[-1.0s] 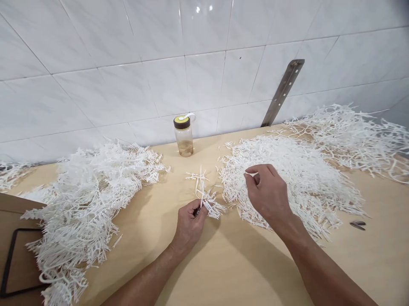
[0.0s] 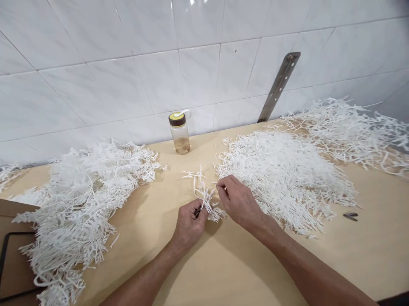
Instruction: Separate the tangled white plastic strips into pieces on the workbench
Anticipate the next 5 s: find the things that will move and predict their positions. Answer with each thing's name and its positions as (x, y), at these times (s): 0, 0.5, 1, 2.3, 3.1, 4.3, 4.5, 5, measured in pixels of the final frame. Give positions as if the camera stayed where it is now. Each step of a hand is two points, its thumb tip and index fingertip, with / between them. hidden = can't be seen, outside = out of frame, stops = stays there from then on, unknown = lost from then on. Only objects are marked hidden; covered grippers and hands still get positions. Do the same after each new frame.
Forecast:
branched white plastic strip cluster: (204, 195) (202, 193) (201, 189) (202, 190) (204, 190) (206, 193) (201, 187) (199, 186)
left hand: (209, 206)/(208, 216) (207, 202)/(207, 211) (209, 202)/(209, 211) (209, 205)/(203, 218) (206, 203)/(210, 205) (208, 205)/(204, 217) (202, 197)/(198, 209) (201, 195)/(197, 207)
right hand: (222, 186)/(219, 190) (219, 190)/(217, 191) (210, 200)/(207, 203) (215, 199)/(213, 205) (219, 191)/(217, 193) (228, 182)/(225, 185) (259, 164)/(259, 162) (213, 195)/(211, 198)

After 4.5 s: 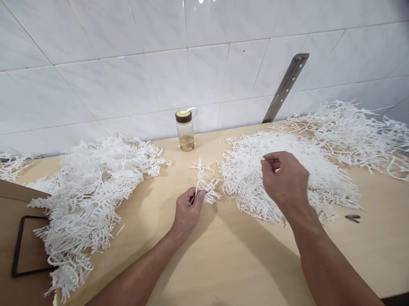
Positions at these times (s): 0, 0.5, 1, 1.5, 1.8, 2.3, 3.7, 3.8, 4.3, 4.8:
branched white plastic strip cluster: (204, 182) (203, 181) (203, 184) (204, 185) (204, 183) (205, 185) (206, 190) (205, 188) stops
left hand: (206, 191)/(202, 203) (205, 189)/(200, 201) (209, 193)/(204, 202) (208, 192)/(206, 199) (207, 193)/(204, 195) (210, 195)/(207, 199) (213, 198)/(209, 207) (211, 196)/(208, 204) (207, 194)/(207, 199) (211, 195)/(207, 203)
right hand: (263, 162)/(262, 160) (217, 190)/(214, 193) (219, 191)/(216, 195) (216, 193)/(214, 200) (214, 193)/(212, 196) (216, 193)/(214, 196) (250, 167)/(248, 170) (263, 162)/(262, 160) (213, 193)/(211, 197) (214, 192)/(212, 195)

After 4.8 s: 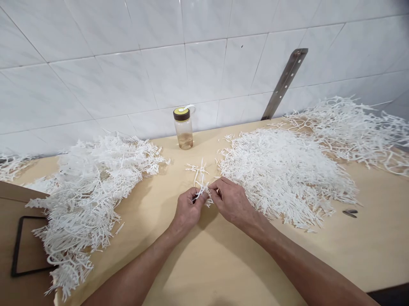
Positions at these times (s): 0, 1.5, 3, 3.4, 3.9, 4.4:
left hand: (210, 192)/(206, 201) (203, 190)/(204, 191) (206, 191)/(203, 200) (205, 189)/(202, 197) (205, 189)/(202, 198) (204, 193)/(202, 201)
right hand: (212, 189)/(210, 193) (206, 191)/(206, 196) (255, 162)/(256, 163) (217, 182)/(216, 186) (209, 191)/(208, 197) (210, 192)/(211, 197)

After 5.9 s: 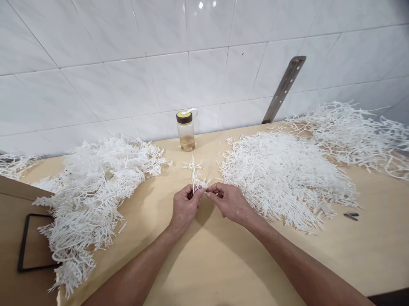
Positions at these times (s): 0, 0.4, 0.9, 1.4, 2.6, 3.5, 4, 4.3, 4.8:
right hand: (208, 192)/(206, 195) (208, 194)/(207, 199) (207, 196)/(207, 201) (212, 189)/(215, 192) (210, 195)/(207, 197) (210, 194)/(211, 195) (209, 198)/(211, 202) (211, 194)/(209, 194) (208, 196)/(207, 196)

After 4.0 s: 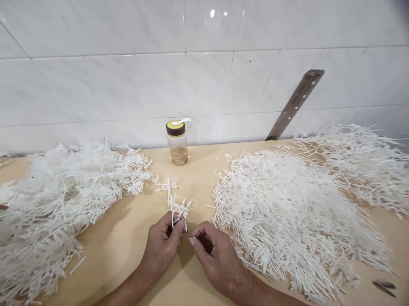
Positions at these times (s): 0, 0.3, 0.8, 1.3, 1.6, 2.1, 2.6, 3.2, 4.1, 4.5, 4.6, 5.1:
branched white plastic strip cluster: (176, 204) (177, 203) (178, 207) (177, 209) (175, 209) (173, 205) (174, 204) (193, 213) (202, 221) (186, 214) (181, 211) (174, 209)
left hand: (185, 221)/(182, 232) (185, 222)/(184, 231) (189, 227)/(188, 231) (189, 230)/(188, 235) (189, 230)/(187, 237) (183, 223)/(182, 231) (187, 231)/(182, 242) (188, 245)/(191, 248) (203, 261)/(202, 222) (186, 231)/(189, 217) (179, 218)/(183, 214) (170, 209)/(176, 209)
right hand: (193, 241)/(194, 246) (196, 235)/(194, 232) (192, 238)/(191, 234) (192, 238)/(191, 235) (193, 238)/(195, 240) (190, 253)/(190, 257) (235, 210)/(237, 209) (198, 234)/(200, 235) (198, 227)/(197, 233) (193, 235)/(190, 224) (195, 233)/(193, 217) (187, 249)/(183, 235)

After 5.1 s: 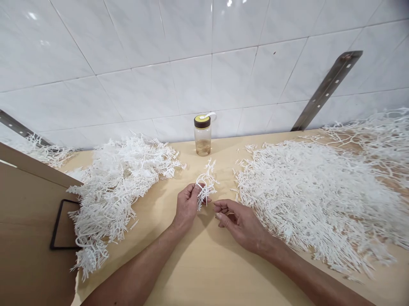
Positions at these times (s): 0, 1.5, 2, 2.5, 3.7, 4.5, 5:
branched white plastic strip cluster: (205, 185) (220, 195) (222, 192) (338, 132) hidden hidden hidden
small white plastic strip cluster: hidden hidden hidden hidden (168, 171) (183, 179) (184, 173)
left hand: (203, 184)/(206, 187) (219, 198)/(221, 206) (214, 195)/(221, 191) (201, 180)/(218, 186) (199, 191)/(202, 184) (178, 187)/(184, 179) (178, 182)/(182, 171)
right hand: (219, 213)/(214, 206) (223, 200)/(228, 211) (232, 201)/(241, 210) (338, 145)/(327, 152) (219, 216)/(217, 207) (216, 219)/(213, 214) (215, 215)/(212, 214)

